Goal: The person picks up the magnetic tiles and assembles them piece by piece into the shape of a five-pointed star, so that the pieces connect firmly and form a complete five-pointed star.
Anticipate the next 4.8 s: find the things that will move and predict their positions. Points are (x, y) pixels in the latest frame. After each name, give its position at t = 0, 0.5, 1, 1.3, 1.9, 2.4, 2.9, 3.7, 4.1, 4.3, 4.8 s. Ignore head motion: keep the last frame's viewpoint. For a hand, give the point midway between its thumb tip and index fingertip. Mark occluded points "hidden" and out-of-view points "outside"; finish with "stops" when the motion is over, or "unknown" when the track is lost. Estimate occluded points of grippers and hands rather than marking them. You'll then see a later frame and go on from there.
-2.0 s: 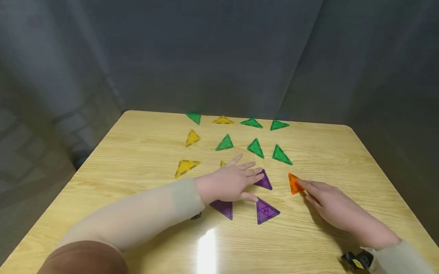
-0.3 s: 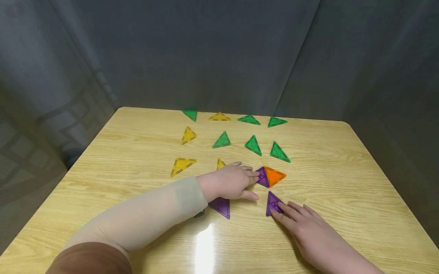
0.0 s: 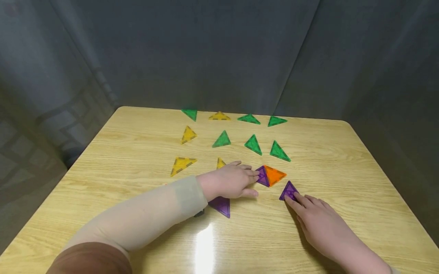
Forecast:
purple triangle tile: (289, 193) (284, 185) stops
purple triangle tile: (222, 205) (222, 205) (222, 205) (223, 204) (253, 199) (257, 191) stops
orange triangle tile: hidden hidden (169, 194) (169, 194) (169, 194) (169, 194) (169, 194) (172, 195) (214, 214) (235, 222) (277, 213)
left hand: (262, 188) (262, 188) (227, 207) (211, 213) (250, 212) (258, 203) (257, 201) (167, 213) (209, 233) (230, 243) (278, 233)
right hand: (293, 210) (283, 199) (283, 198) (284, 199) (284, 199) (284, 199) (284, 198) (286, 199) (291, 195) (292, 194) (296, 193)

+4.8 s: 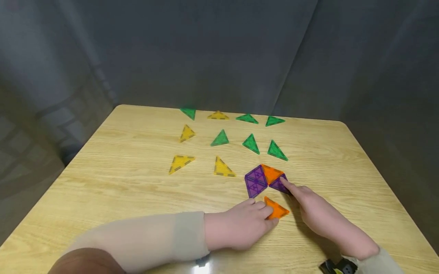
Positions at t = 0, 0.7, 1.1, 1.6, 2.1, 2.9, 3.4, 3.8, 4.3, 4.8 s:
orange triangle tile: (274, 209) (281, 196) (278, 195) (277, 195) (276, 195) hidden hidden hidden hidden hidden
yellow triangle tile: (180, 162) (180, 162) (180, 162) (180, 162) (180, 162) (180, 162) (181, 162) (182, 163) (185, 167) (189, 170)
yellow triangle tile: (222, 167) (222, 167) (222, 167) (222, 167) (222, 167) (222, 167) (215, 165) (206, 166) (199, 169) (198, 169)
left hand: (276, 230) (284, 216) (285, 217) (284, 219) (286, 218) (178, 160) (180, 164) (184, 166) (187, 171) (189, 173)
right hand: (293, 191) (293, 192) (291, 196) (290, 198) (287, 199) (233, 166) (216, 168) (205, 175) (208, 180) (207, 182)

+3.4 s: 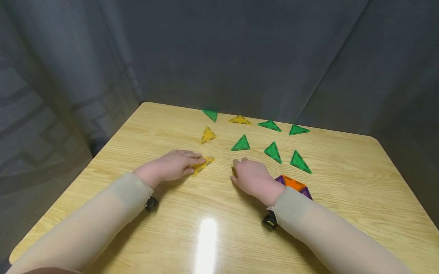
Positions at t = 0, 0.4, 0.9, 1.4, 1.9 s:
yellow triangle tile: (201, 164) (202, 165) (205, 169) (209, 173) (207, 173)
yellow triangle tile: (235, 170) (226, 171) (220, 173) stops
left hand: (201, 166) (204, 168) (207, 173) (208, 176) (202, 143)
right hand: (236, 173) (225, 179) (228, 186) (226, 187) (253, 143)

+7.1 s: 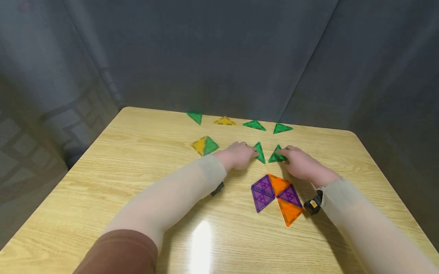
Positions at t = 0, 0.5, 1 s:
green triangle tile: (277, 155) (270, 153) (266, 152)

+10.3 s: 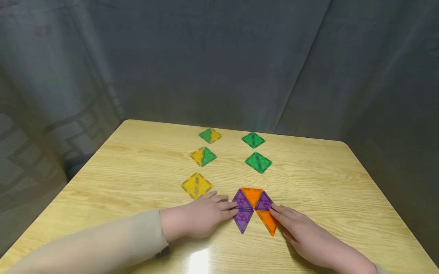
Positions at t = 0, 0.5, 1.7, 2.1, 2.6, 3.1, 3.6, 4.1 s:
left hand: (232, 218) (220, 197) (223, 200) (225, 197) stops
right hand: (277, 223) (293, 205) (290, 206) (288, 206) (287, 205) (273, 204) (268, 205) (268, 203)

